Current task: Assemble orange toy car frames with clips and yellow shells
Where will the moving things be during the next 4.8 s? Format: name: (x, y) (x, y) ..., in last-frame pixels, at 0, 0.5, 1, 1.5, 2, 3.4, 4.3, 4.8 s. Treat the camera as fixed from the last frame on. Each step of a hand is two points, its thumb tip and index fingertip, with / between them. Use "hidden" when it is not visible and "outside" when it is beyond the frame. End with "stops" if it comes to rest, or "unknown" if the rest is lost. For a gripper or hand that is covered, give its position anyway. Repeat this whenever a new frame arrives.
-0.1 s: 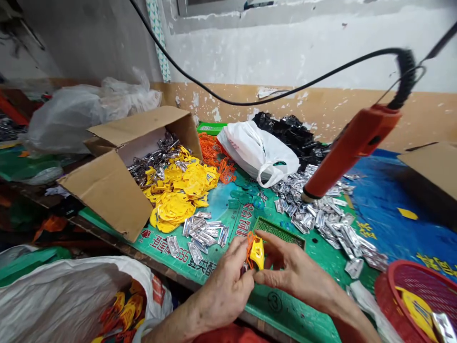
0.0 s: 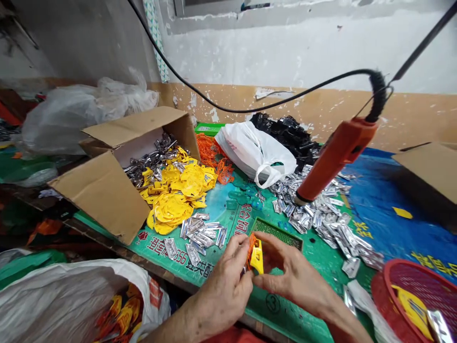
orange electric screwdriver: (336, 159) (336, 159) (336, 159) (336, 159) (336, 159) (341, 155) (313, 205) (315, 206)
orange car frame with teal window and silver clips: (249, 255) (246, 247) (245, 248) (259, 285) (255, 303) (248, 306) stops
yellow car shell: (257, 255) (283, 263) (282, 263) (274, 262) (264, 256) (257, 265) stops
left hand: (246, 272)/(264, 242) (263, 277)/(279, 258) (265, 279)/(279, 259) (260, 296)/(277, 299) (259, 253)/(265, 267) (261, 270)/(264, 274) stops
right hand: (255, 277)/(250, 235) (279, 293)/(287, 238) (278, 296)/(284, 240) (265, 282)/(271, 242) (258, 255)/(264, 258) (299, 167)/(305, 153) (277, 218)/(283, 216) (276, 220)/(285, 215)

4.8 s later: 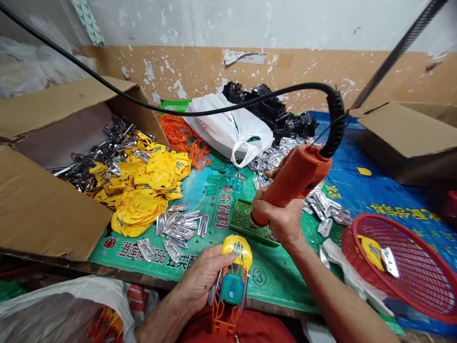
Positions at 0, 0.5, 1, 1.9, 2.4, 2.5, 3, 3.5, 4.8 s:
orange electric screwdriver: (291, 183) (292, 186) hidden (329, 209) (335, 210) (335, 209) (324, 213) (345, 188) (332, 186)
right hand: (254, 201)/(262, 194) (253, 203)/(260, 199) (277, 211)/(291, 183) (254, 227)/(273, 182) (254, 231)/(261, 203) (253, 231)/(260, 206) (246, 237)/(261, 202) (270, 207)/(282, 199) (267, 205)/(277, 191)

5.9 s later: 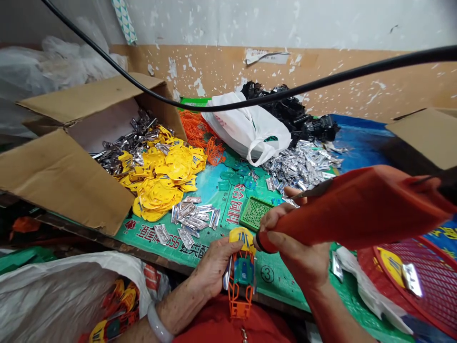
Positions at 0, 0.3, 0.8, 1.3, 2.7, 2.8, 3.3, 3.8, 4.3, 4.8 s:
orange electric screwdriver: (350, 210) (355, 211) (366, 201) (357, 204) (367, 215) (365, 222) (392, 227) (377, 193) (333, 186) (321, 188)
right hand: (266, 228)/(273, 203) (269, 229)/(283, 198) (288, 225)/(310, 181) (275, 228)/(293, 191) (272, 236)/(284, 221) (270, 237)/(283, 216) (304, 234)/(331, 188) (291, 212)/(306, 205) (276, 202)/(284, 202) (272, 201)/(279, 199)

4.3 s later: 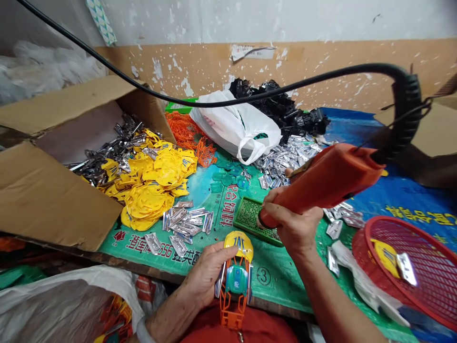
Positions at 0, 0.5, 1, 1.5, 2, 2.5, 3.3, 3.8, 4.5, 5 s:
orange electric screwdriver: (321, 184) (309, 186) (304, 189) (363, 186) (355, 221) (350, 219) (347, 228) (350, 227) (353, 228) (346, 233)
yellow car shell: (239, 245) (241, 247) (240, 244) (243, 246) (243, 248) (244, 249) (246, 254) (246, 252) stops
right hand: (265, 203)/(274, 203) (262, 202)/(269, 200) (259, 205)/(265, 205) (280, 204)/(293, 197) (263, 239)/(287, 192) (258, 239)/(280, 187) (268, 247)/(284, 191) (265, 246)/(284, 192) (260, 243)/(283, 193) (249, 247)/(260, 220)

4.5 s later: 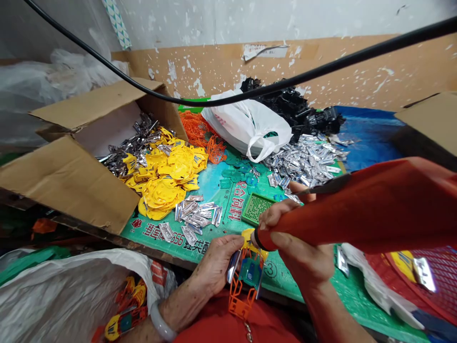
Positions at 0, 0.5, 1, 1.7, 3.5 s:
orange electric screwdriver: (361, 210) (357, 220) (379, 202) (420, 113) (361, 120)
orange car frame with teal window and silver clips: (246, 277) (245, 278) (242, 266) (240, 269) (176, 330)
yellow car shell: (253, 241) (252, 241) (248, 232) (251, 234) (205, 289)
left hand: (250, 239)/(248, 245) (251, 239)/(252, 244) (243, 231)/(246, 236) (243, 232)/(244, 234) outside/(179, 312)
right hand: (271, 229)/(294, 185) (259, 234)/(270, 210) (291, 214)/(314, 183) (315, 207)/(367, 180) (219, 280)/(219, 263)

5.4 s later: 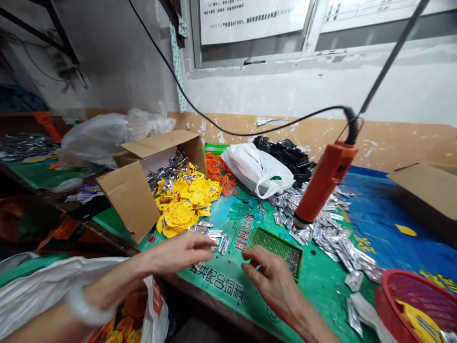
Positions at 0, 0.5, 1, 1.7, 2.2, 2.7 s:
bare orange car frame: hidden hidden (234, 180) (230, 234) (228, 257) (231, 254)
teal plastic window piece: hidden hidden hidden hidden (260, 207) (245, 248)
left hand: (203, 263)/(205, 262) (238, 192)/(239, 185) (235, 184)/(234, 180) (229, 245)/(230, 229) (227, 261)/(233, 249) (228, 245)/(232, 245)
right hand: (245, 266)/(240, 264) (247, 248)/(240, 249) (259, 259)/(252, 257) (255, 214)/(258, 210) (256, 209)/(259, 207) (242, 236)/(237, 239)

